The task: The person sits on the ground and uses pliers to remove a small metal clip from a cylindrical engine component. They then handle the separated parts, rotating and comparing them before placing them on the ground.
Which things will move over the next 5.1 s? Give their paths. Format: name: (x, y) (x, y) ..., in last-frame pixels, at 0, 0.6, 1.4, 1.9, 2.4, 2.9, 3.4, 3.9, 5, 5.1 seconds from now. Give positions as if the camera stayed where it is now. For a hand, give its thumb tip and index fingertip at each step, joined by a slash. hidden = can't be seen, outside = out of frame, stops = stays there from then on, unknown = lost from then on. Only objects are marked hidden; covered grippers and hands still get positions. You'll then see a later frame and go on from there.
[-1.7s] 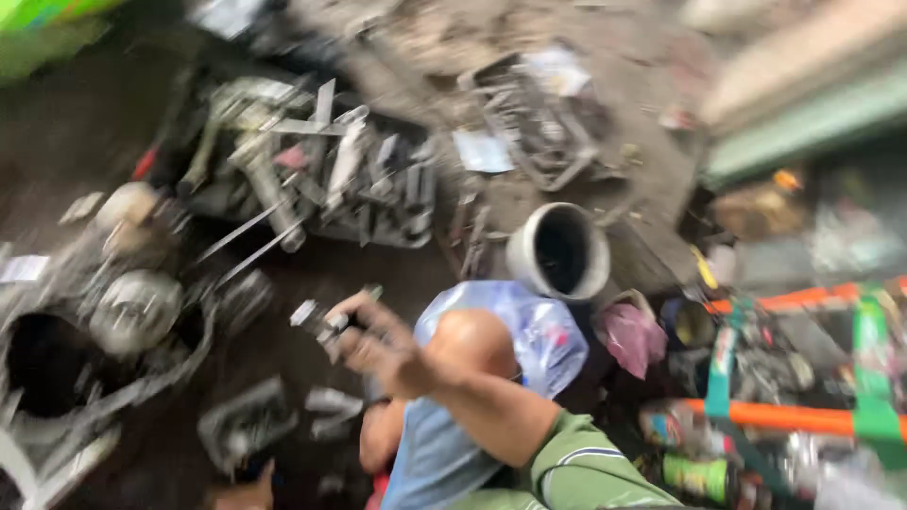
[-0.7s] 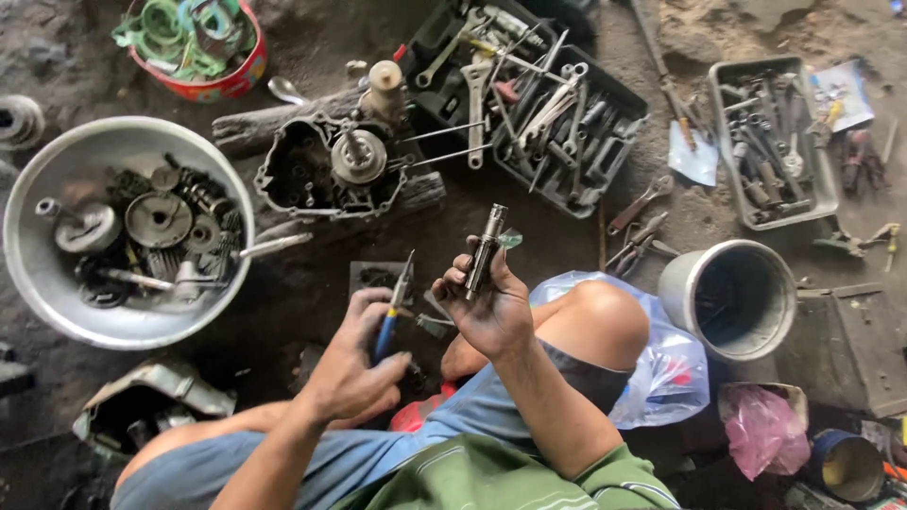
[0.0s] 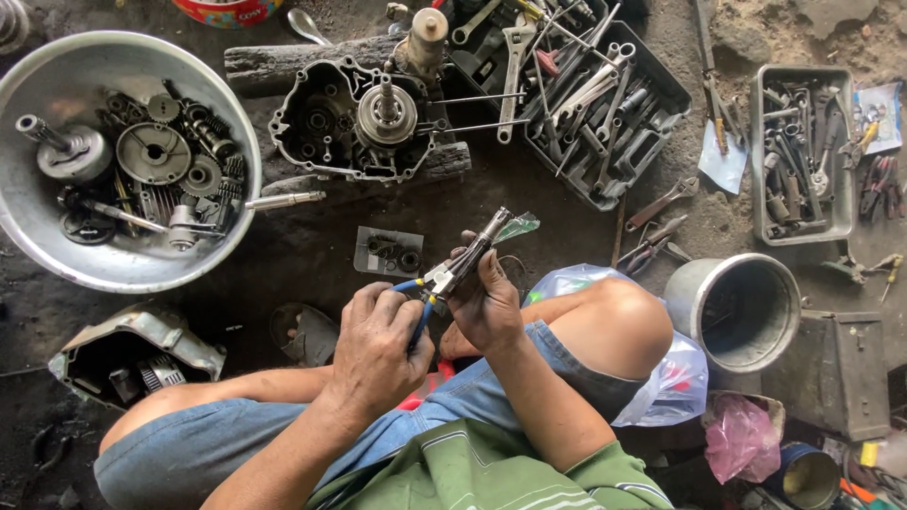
blue-handled pliers: (431, 289) (431, 285) (434, 286) (433, 286) (435, 282) (437, 272) (443, 270) (459, 270) (470, 279) (472, 280)
dark worn splined shaft: (475, 249) (472, 251) (473, 249) (467, 244) (464, 238) (461, 220) (465, 213) (470, 210) (491, 223) (494, 222)
left hand: (422, 332)/(422, 310) (423, 331)/(422, 311) (429, 333)/(428, 312) (428, 329)/(429, 311) (432, 321)/(433, 308) (441, 308)/(439, 304) (451, 303)/(451, 297) (470, 303)/(469, 298) (480, 315)/(475, 315) (481, 316)/(475, 316)
right hand: (490, 253)/(465, 235) (480, 258)/(458, 236) (482, 257)/(462, 236) (477, 253)/(457, 233) (469, 250)/(474, 236) (454, 232)/(473, 222) (457, 222)/(475, 219) (469, 221)/(487, 216) (491, 238)/(511, 230) (492, 239)/(513, 232)

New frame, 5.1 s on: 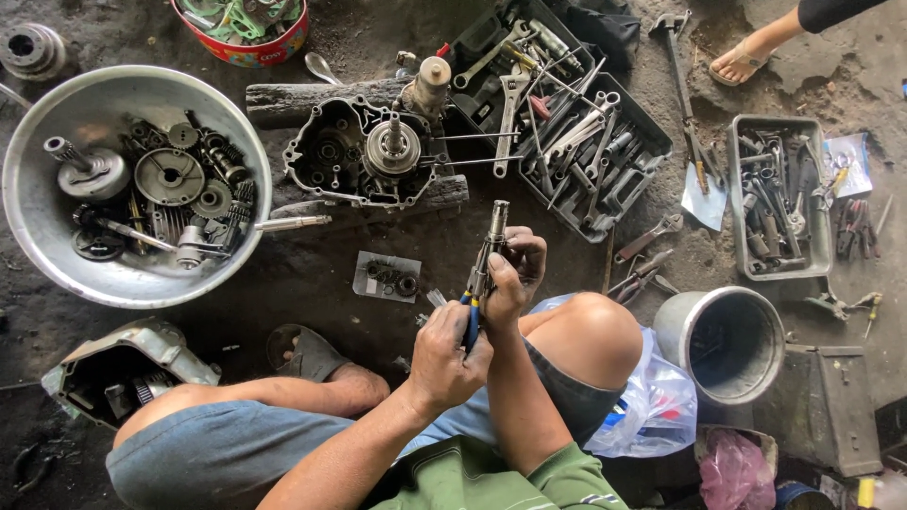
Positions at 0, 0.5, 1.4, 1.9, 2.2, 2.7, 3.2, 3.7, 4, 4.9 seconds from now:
blue-handled pliers: (472, 297) (469, 301) (460, 293) (462, 292) (458, 291) (455, 282) (452, 280) (450, 281) (451, 283) (436, 291)
dark worn splined shaft: (493, 244) (490, 245) (487, 243) (489, 242) (484, 239) (485, 236) (482, 234) (474, 230) (474, 232) (444, 254)
left hand: (480, 333)/(474, 332) (478, 333)/(474, 335) (461, 330)/(461, 316) (461, 330)/(461, 314) (457, 331)/(457, 314) (451, 324)/(451, 300) (450, 324)/(448, 298) (451, 319)/(450, 307) (453, 316)/(454, 309) (443, 317)/(445, 311)
right hand: (491, 259)/(511, 254) (490, 262)/(510, 258) (488, 258)/(506, 250) (493, 257)/(504, 245) (496, 250)/(502, 237) (499, 246)/(497, 234) (493, 247)/(493, 228) (484, 243)/(487, 239) (477, 240)/(486, 238) (449, 255)/(456, 248)

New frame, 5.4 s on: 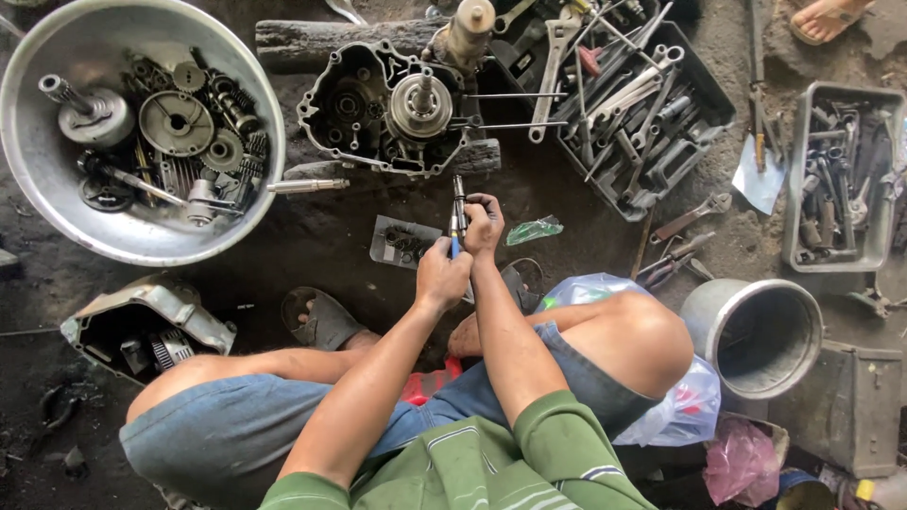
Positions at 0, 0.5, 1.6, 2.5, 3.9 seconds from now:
right hand: (469, 205)/(471, 197) (474, 198)/(478, 193) (469, 199)/(476, 196) (467, 201)/(473, 197) (487, 198)/(476, 214)

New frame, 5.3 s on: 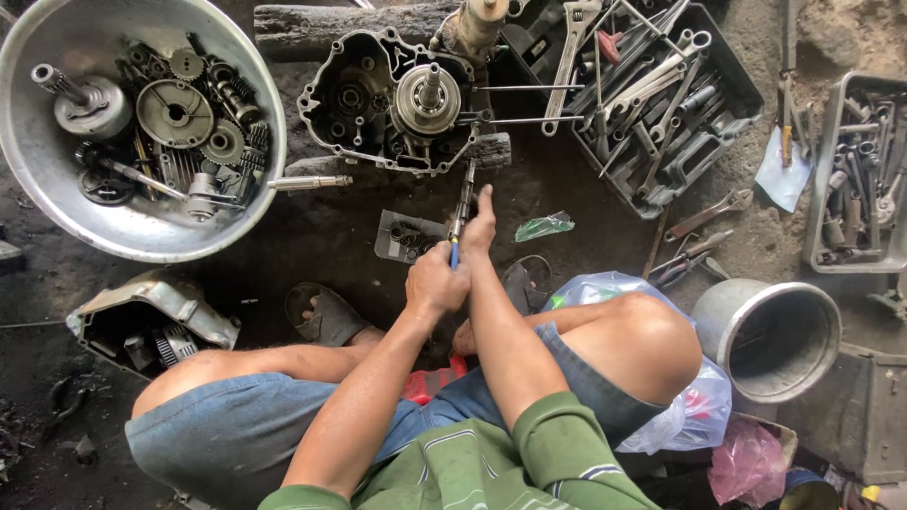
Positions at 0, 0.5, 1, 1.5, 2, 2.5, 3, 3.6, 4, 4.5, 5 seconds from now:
blue-handled pliers: (455, 242) (467, 240) (467, 252) (473, 253) (474, 261) (456, 258) (407, 259) (348, 261) stops
dark worn splined shaft: (466, 191) (476, 193) (482, 195) (481, 197) (479, 198) (484, 199) (469, 203) (467, 263) (441, 249) (445, 260) (453, 250)
left hand: (462, 268)/(458, 261) (473, 268)/(473, 261) (470, 281)/(468, 271) (478, 283)/(473, 272) (479, 290)/(474, 281) (471, 281)/(458, 263) (401, 238)/(408, 212) (473, 220)/(469, 235) (441, 223)/(435, 222) (441, 223)/(433, 238) (455, 223)/(447, 236)
right hand: (485, 186)/(467, 201) (514, 182)/(483, 197) (519, 187)/(488, 209) (525, 188)/(490, 210) (520, 186)/(487, 211) (490, 179)/(464, 195) (474, 200)/(461, 214) (504, 249)/(458, 284) (478, 227)/(450, 246) (450, 239)/(447, 249) (461, 241)/(461, 235)

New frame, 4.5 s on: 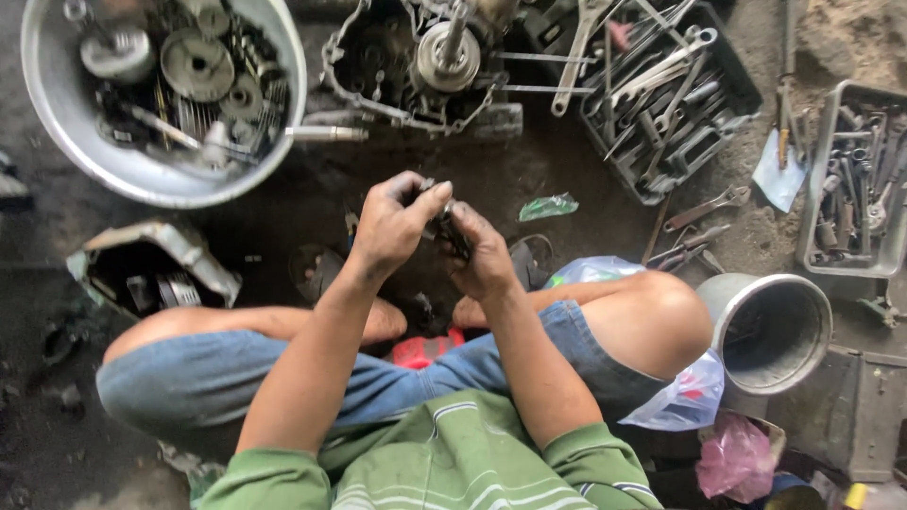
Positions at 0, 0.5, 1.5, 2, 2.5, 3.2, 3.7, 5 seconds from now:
dark worn splined shaft: (448, 227) (457, 215) (449, 227) (445, 227) (446, 219) (431, 211) (418, 205) (415, 232)
shiny silver splined shaft: (327, 133) (327, 133) (327, 133) (327, 133) (327, 133) (327, 133) (327, 133) (340, 154)
left hand: (447, 186)/(437, 202) (461, 184)/(452, 198) (451, 177)/(448, 192) (445, 177)/(445, 189) (440, 193)/(446, 188) (414, 185)/(419, 183) (395, 179)/(399, 177) (318, 162)/(313, 146)
right hand: (454, 207)/(450, 218) (465, 208)/(465, 204) (456, 204)/(453, 216) (452, 207)/(451, 216) (438, 241)/(459, 208) (433, 229)/(444, 212) (428, 223)/(436, 204) (410, 200)/(397, 212)

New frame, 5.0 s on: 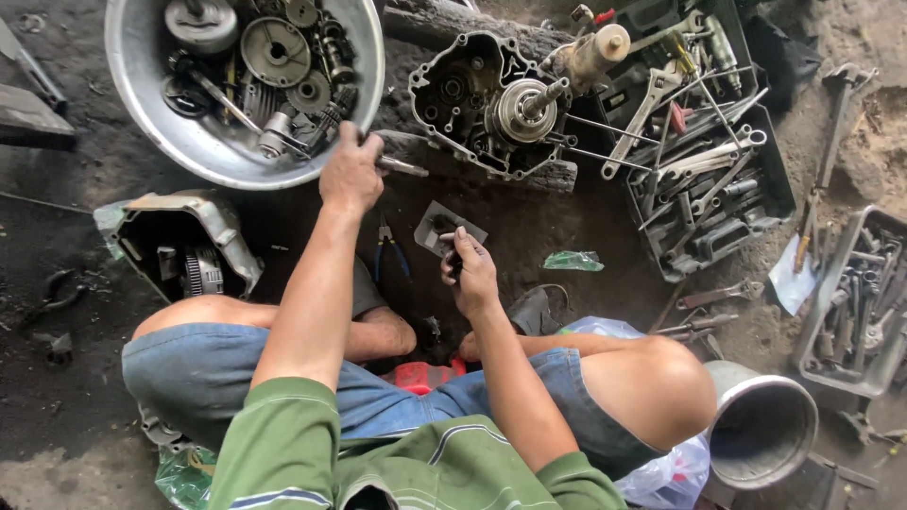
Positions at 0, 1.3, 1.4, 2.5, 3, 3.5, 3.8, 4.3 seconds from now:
dark worn splined shaft: (456, 259) (450, 251) (451, 248) (455, 250) (452, 248) (493, 255) (521, 260) (572, 269)
shiny silver splined shaft: (397, 164) (476, 241) (477, 240) (474, 247) (470, 246) (559, 235) (559, 237) (547, 262)
left hand: (377, 169)/(376, 153) (461, 232)/(463, 227) (462, 232)/(461, 225) (466, 240)/(463, 229) (457, 237)/(456, 229) (460, 278)/(450, 275) (516, 257)/(515, 246) (511, 275)/(508, 269)
right hand: (459, 228)/(443, 236) (493, 227)/(466, 219) (493, 227)/(467, 217) (488, 233)/(469, 223) (486, 234)/(467, 223) (584, 229)/(558, 209) (579, 234)/(555, 214) (554, 249)/(546, 247)

